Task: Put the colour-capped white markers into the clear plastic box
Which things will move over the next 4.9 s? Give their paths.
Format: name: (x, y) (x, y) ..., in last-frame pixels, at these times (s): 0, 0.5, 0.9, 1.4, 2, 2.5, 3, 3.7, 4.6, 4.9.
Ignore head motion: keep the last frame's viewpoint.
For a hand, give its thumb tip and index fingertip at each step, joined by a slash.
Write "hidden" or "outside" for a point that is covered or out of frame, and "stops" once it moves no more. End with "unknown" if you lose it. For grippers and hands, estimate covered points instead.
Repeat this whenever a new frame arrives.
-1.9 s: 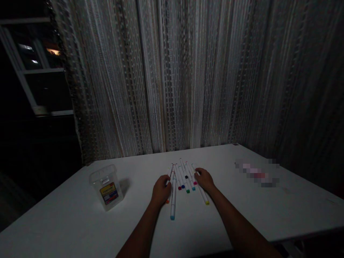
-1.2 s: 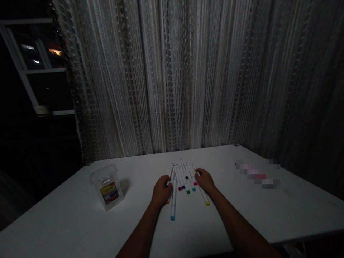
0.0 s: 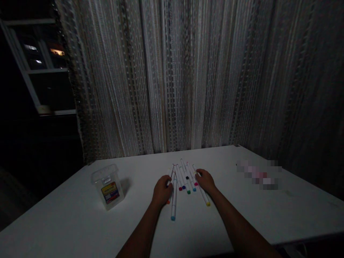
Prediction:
left hand: (169, 185)/(172, 180) (169, 184)/(172, 180) (169, 184)/(172, 180) (169, 184)/(172, 180) (169, 184)/(172, 180) (170, 184)/(172, 180) (170, 184)/(172, 180) (169, 180)/(168, 172) stops
right hand: (197, 174)/(195, 170) (197, 174)/(195, 172) (197, 174)/(194, 172) (197, 174)/(194, 172) (197, 173)/(194, 174) (197, 173)/(195, 174) (197, 174)/(194, 174) (191, 168)/(192, 163) (193, 172)/(194, 170) (191, 172)/(191, 169)

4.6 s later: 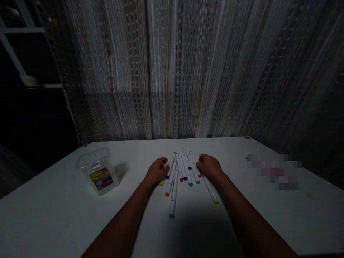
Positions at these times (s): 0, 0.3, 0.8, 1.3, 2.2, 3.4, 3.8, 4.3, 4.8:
white marker with light green caps: hidden hidden hidden (198, 158) (188, 155) stops
white marker with yellow caps: (210, 190) (210, 190) (210, 190) (210, 190) (199, 175) (192, 156) stops
white marker with pink caps: (195, 165) (195, 165) (195, 165) (195, 165) (195, 165) (197, 164) (204, 165) (203, 161) (197, 156)
white marker with turquoise caps: (193, 170) (193, 170) (193, 170) (193, 170) (193, 170) (193, 170) (193, 170) (193, 170) (210, 177)
right hand: (198, 162)/(199, 161) (195, 162)/(196, 160) (196, 161)/(195, 157) (209, 160)/(204, 156) (207, 175)/(208, 175) (210, 170)/(206, 165) (214, 164)/(209, 160) (207, 160)/(208, 160) (217, 174)/(211, 171)

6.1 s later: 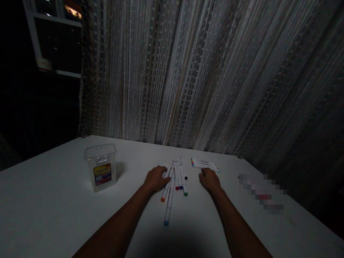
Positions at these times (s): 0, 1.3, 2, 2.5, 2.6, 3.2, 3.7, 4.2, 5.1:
white marker with black caps: (183, 168) (201, 171) (207, 170) (207, 169) (207, 169) (207, 169) (203, 174) (206, 170) (206, 170)
white marker with dark green caps: (183, 181) (183, 181) (183, 181) (183, 181) (183, 181) (183, 181) (198, 179) (204, 173) (206, 173)
right hand: (201, 173)/(202, 170) (208, 176)/(204, 172) (202, 174)/(203, 171) (199, 175)/(200, 169) (200, 174)/(200, 169) (194, 173)/(195, 170) (206, 184)/(202, 178) (211, 178)/(208, 176) (205, 172)/(206, 173)

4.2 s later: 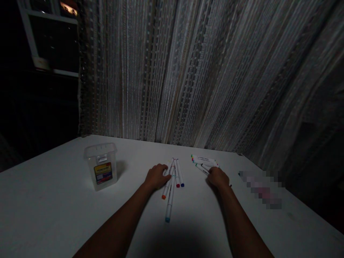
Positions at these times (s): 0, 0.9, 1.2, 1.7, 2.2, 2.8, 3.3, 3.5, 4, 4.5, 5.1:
white marker with dark blue caps: (180, 173) (180, 173) (180, 173) (180, 173) (179, 168) (200, 171) (206, 170) stops
white marker with red caps: (177, 173) (177, 173) (177, 173) (177, 173) (177, 173) (177, 173) (177, 173) (177, 173) (177, 173) (176, 174) (199, 176)
right hand: (212, 175)/(209, 173) (206, 170)/(207, 171) (205, 170)/(205, 166) (203, 169)/(203, 166) (182, 177)/(178, 170) (210, 175)/(207, 173) (206, 172)/(208, 173) (206, 171)/(206, 170) (204, 170)/(205, 170) (179, 177)/(176, 170) (208, 179)/(202, 175)

